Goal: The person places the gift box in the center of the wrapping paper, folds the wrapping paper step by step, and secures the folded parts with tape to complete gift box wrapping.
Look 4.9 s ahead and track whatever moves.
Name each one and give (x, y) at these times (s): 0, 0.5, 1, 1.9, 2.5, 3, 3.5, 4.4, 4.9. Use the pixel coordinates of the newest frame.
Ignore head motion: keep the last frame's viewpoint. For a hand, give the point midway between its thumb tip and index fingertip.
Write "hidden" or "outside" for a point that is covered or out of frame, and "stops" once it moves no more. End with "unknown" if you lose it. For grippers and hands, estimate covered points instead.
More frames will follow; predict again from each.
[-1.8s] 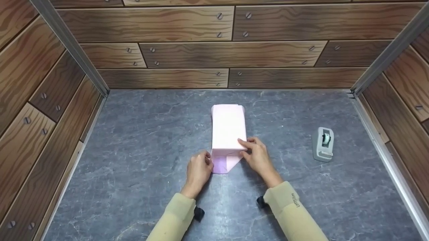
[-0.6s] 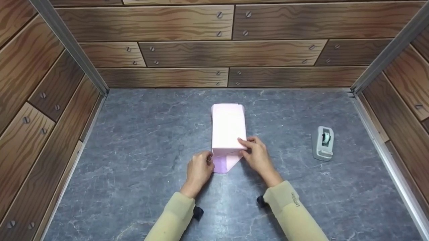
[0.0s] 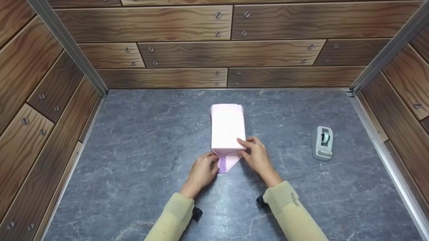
left hand: (225, 162) (225, 167) (227, 166) (234, 177) (228, 171) (234, 178) (236, 178) (233, 175) (234, 172)

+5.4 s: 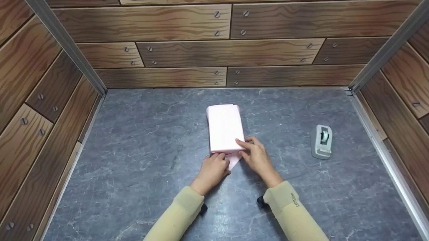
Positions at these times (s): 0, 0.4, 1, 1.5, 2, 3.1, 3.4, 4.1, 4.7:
left hand: (234, 170) (234, 168) (235, 165) (234, 161) (233, 156) (234, 152) (230, 150) stops

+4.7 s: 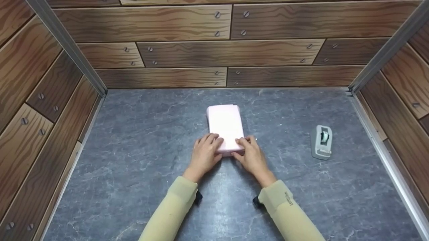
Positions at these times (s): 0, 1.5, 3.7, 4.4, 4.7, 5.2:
right hand: (240, 149) (301, 143) (331, 148) (328, 153) (327, 157) (327, 160)

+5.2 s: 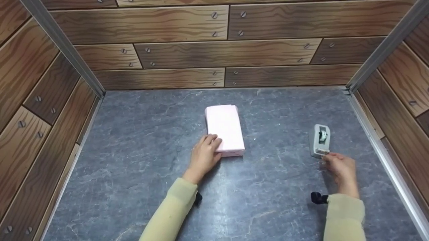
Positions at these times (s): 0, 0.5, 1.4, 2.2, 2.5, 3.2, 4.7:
piece of clear tape: (323, 155) (322, 154) (312, 163) (245, 154) (233, 153) (228, 153) (227, 152)
right hand: (326, 159) (326, 159) (315, 164) (252, 161) (240, 159) (233, 158) (232, 158)

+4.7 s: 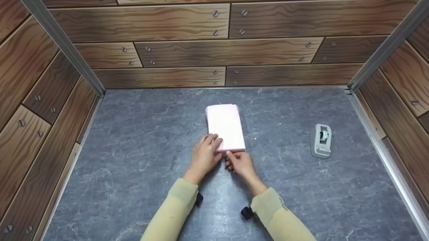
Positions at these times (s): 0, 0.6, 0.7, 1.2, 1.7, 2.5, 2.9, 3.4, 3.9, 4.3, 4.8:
left hand: (228, 148) (228, 148) (228, 148) (228, 148) (228, 148) (217, 132) (218, 133) (220, 131) (222, 137) stops
right hand: (233, 158) (232, 160) (233, 160) (234, 157) (249, 146) (248, 130) (247, 132) (250, 137) stops

